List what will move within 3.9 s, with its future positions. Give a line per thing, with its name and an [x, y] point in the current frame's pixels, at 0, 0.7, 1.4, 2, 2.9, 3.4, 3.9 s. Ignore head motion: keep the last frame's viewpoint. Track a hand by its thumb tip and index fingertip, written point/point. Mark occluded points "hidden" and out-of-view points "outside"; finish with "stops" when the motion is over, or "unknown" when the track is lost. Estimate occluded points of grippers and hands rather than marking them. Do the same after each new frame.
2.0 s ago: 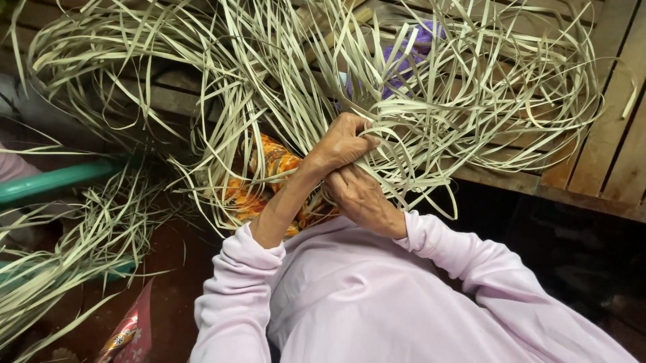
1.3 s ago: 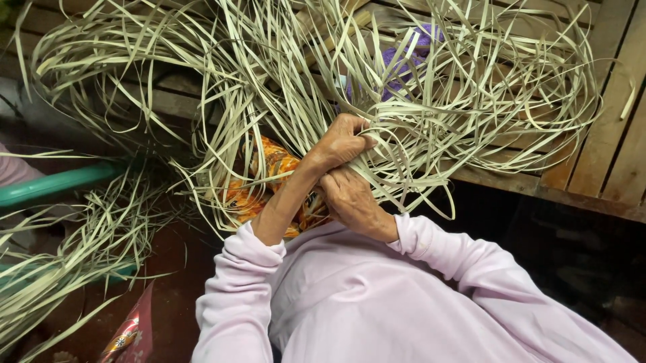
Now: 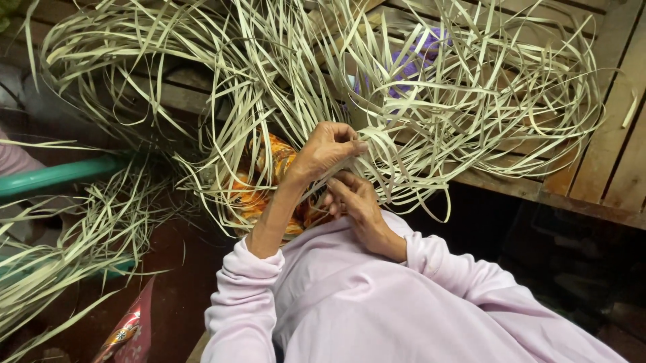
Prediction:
partly woven basket of pale green palm strips: [359, 153] [372, 151] [388, 155] [395, 151] [387, 160] [391, 153] [381, 151]
left hand: [372, 147]/[362, 150] [388, 142]/[385, 146] [387, 142]/[388, 149] [414, 147]/[405, 157] [380, 164]/[374, 169] [368, 157]/[368, 160] [364, 153]/[366, 150]
right hand: [331, 180]/[323, 177] [334, 183]/[331, 193] [418, 154]/[424, 139] [401, 129]/[404, 135] [427, 169]/[423, 160] [431, 177]/[433, 163] [385, 196]/[388, 167]

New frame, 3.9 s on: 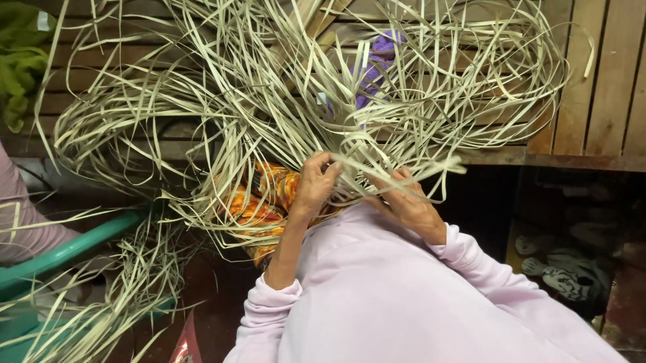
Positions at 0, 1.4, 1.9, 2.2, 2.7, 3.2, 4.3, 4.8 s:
left hand: [342, 165]/[344, 162] [368, 147]/[368, 150] [359, 153]/[358, 157] [362, 152]/[358, 162] [354, 144]/[355, 157] [349, 145]/[358, 155] [363, 144]/[366, 152] [365, 161]/[358, 153]
right hand: [366, 201]/[363, 175] [362, 169]/[370, 152] [372, 160]/[382, 140] [374, 159]/[375, 148] [360, 156]/[356, 154] [361, 163]/[361, 156] [366, 160]/[370, 157] [361, 157]/[359, 146]

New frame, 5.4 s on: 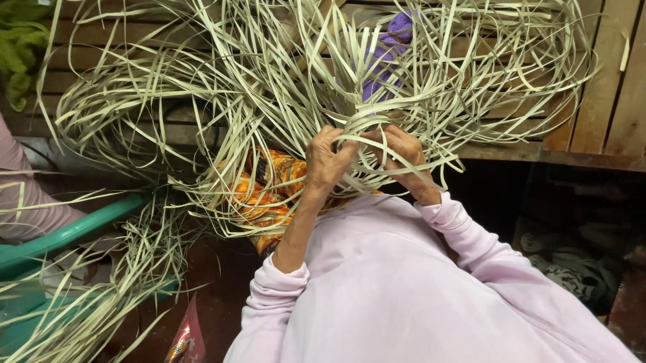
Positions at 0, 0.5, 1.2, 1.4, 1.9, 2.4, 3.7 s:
partly woven basket of pale green palm strips: [361, 144] [359, 142] [354, 144] [349, 144] [336, 145] [343, 151] [347, 152]
left hand: [356, 142]/[354, 142] [356, 141]/[353, 140] [342, 158]/[331, 170] [338, 161]/[329, 174] [327, 156]/[325, 167] [330, 165]/[328, 169] [342, 158]/[340, 160]
right hand: [368, 143]/[363, 138] [363, 133]/[359, 128] [347, 138]/[349, 128] [344, 136]/[347, 128] [331, 124]/[327, 123] [345, 156]/[356, 163] [363, 143]/[360, 145]

